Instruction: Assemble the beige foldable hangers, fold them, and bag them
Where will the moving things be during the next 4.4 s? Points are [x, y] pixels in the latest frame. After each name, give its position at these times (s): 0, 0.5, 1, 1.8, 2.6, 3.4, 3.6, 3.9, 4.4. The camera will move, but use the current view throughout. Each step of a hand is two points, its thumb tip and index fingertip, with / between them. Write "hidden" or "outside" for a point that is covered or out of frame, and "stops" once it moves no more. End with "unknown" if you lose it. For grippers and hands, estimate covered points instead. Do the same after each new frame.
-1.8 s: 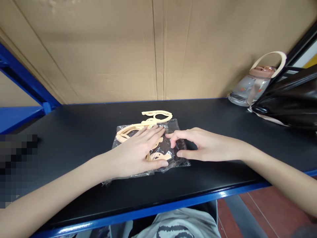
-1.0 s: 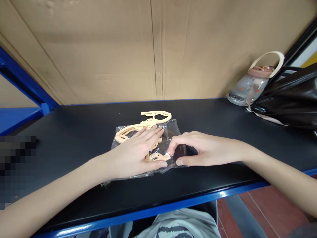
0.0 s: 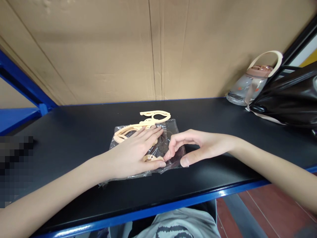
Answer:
clear plastic bag: [146, 149] [146, 149] [149, 151] [149, 155] [145, 148] stops
beige folded hanger: [156, 117] [156, 117] [154, 118] [162, 114] [181, 115] [183, 123] [183, 126] [186, 127] [184, 122]
left hand: [165, 164]/[162, 131] [166, 164]/[163, 131] [167, 170]/[166, 135] [167, 178]/[171, 140] [164, 160]/[161, 131] unknown
right hand: [180, 169]/[171, 161] [178, 166]/[168, 159] [168, 124]/[165, 122] [161, 122]/[158, 111] [176, 121]/[178, 109] [185, 128]/[174, 122] [188, 127]/[172, 124] [179, 125]/[170, 121] [178, 121]/[173, 122]

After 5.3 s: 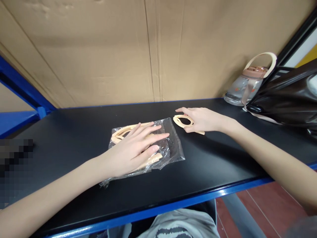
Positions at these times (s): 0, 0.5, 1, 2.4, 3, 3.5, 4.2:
beige folded hanger: [188, 124] [186, 122] [181, 129] [176, 130] [179, 125] [182, 131] [169, 132]
left hand: [159, 149]/[167, 138] [158, 152]/[170, 139] [157, 153]/[167, 147] [159, 150]/[167, 144] [158, 148]/[170, 144] [157, 143]/[159, 147] [158, 141]/[160, 145]
right hand: [185, 128]/[176, 113] [184, 125]/[171, 102] [181, 127]/[158, 116] [174, 118]/[157, 119] [181, 109]/[161, 113] [187, 136]/[172, 134] [179, 144]/[182, 137]

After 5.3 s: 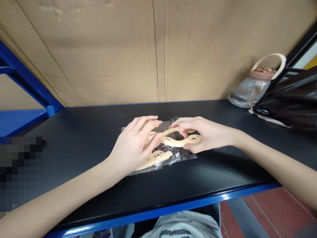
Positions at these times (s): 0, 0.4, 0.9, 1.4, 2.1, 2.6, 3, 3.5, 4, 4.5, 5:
clear plastic bag: [154, 147] [153, 147] [152, 146] [151, 147] [148, 145] stops
beige folded hanger: [176, 138] [169, 139] [168, 138] [160, 139] [158, 136] [158, 136] [158, 136] [157, 136] [156, 136] [157, 135] [150, 139]
left hand: [161, 135]/[161, 124] [162, 140]/[166, 131] [164, 143]/[163, 129] [163, 142]/[163, 132] [165, 144]/[164, 130] [163, 141]/[164, 133] [163, 142]/[164, 133] [162, 141]/[163, 132] [164, 139]/[163, 130] [160, 135]/[158, 127] [163, 137]/[160, 129]
right hand: [186, 147]/[190, 141] [172, 153]/[169, 138] [187, 153]/[170, 132] [175, 150]/[168, 135] [175, 146]/[173, 137] [176, 145]/[176, 137] [178, 145]/[177, 136] [176, 144]/[177, 135] [175, 145]/[177, 134] [179, 140]/[180, 132] [168, 147]/[172, 139]

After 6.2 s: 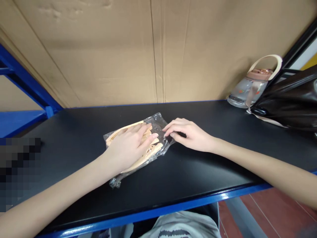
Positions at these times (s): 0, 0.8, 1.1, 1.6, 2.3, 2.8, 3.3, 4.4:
clear plastic bag: [139, 147] [141, 156] [143, 153] [155, 144] [157, 147] [157, 149] [157, 149] [157, 144]
beige folded hanger: [142, 142] [139, 153] [144, 151] [156, 143] [158, 142] [159, 144] [159, 145] [160, 138]
bunch of beige folded hangers: [135, 148] [139, 161] [141, 159] [155, 151] [156, 149] [157, 150] [157, 151] [159, 145]
left hand: [153, 135]/[151, 129] [139, 117]/[139, 118] [145, 124]/[145, 125] [143, 119]/[142, 122] [141, 127]/[146, 128] [157, 138]/[156, 129] [157, 140]/[164, 132] [163, 152]/[159, 125]
right hand: [170, 136]/[165, 139] [172, 134]/[176, 131] [175, 126]/[178, 128] [179, 121]/[179, 120] [185, 124]/[181, 127] [175, 128]/[176, 131] [174, 134]/[166, 136] [176, 132]/[170, 132]

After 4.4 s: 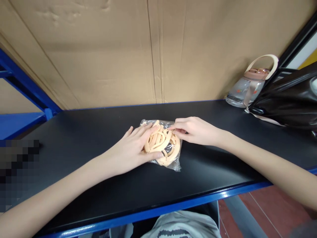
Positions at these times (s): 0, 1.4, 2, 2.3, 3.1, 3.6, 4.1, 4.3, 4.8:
clear plastic bag: [156, 144] [152, 112] [155, 114] [155, 114] [155, 115] [157, 125] [157, 125] stops
beige folded hanger: [158, 138] [150, 109] [151, 110] [151, 110] [150, 111] [155, 123] [155, 125] stops
bunch of beige folded hangers: [158, 145] [152, 114] [153, 114] [153, 114] [152, 116] [156, 127] [156, 128] stops
left hand: [162, 152]/[158, 126] [155, 138]/[152, 121] [161, 149]/[156, 132] [160, 149]/[156, 132] [151, 132]/[149, 122] [160, 147]/[164, 132] [157, 146]/[164, 136] [156, 146]/[164, 136] [155, 146]/[163, 139]
right hand: [174, 132]/[169, 133] [170, 135]/[162, 130] [167, 145]/[156, 137] [167, 145]/[157, 138] [169, 132]/[162, 128] [180, 123]/[173, 121] [180, 119]/[177, 117] [182, 117]/[179, 116] [185, 114]/[179, 115]

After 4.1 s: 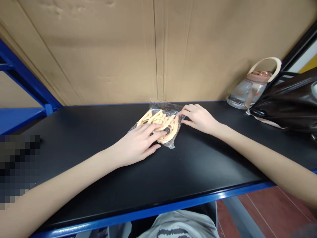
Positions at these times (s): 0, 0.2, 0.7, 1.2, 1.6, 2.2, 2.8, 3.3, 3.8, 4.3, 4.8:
clear plastic bag: [159, 124] [159, 124] [160, 126] [165, 131] [165, 133] [169, 128] [165, 131] [166, 132] [165, 136] [169, 134] [153, 127]
beige folded hanger: [158, 124] [158, 123] [159, 125] [164, 130] [166, 130] [166, 124] [165, 128] [166, 131] [166, 134] [171, 131] [172, 128]
bunch of beige folded hangers: [158, 127] [158, 127] [160, 129] [164, 134] [165, 133] [169, 128] [165, 130] [166, 130] [166, 134] [171, 131] [166, 126]
left hand: [159, 145]/[166, 135] [158, 145]/[166, 135] [157, 144]/[165, 138] [164, 156]/[167, 141] [160, 150]/[168, 141] [162, 142]/[147, 117] [150, 125]/[146, 112] [151, 121]/[154, 113] [153, 129]/[152, 131] [151, 130]/[146, 135] [136, 115]/[128, 119]
right hand: [182, 119]/[179, 117] [184, 117]/[181, 116] [187, 114]/[181, 115] [185, 121]/[184, 120] [179, 121]/[187, 130] [180, 123]/[181, 113] [176, 126]/[183, 112] [176, 124]/[175, 117] [173, 129]/[173, 121] [177, 124]/[177, 118] [178, 121]/[178, 117]

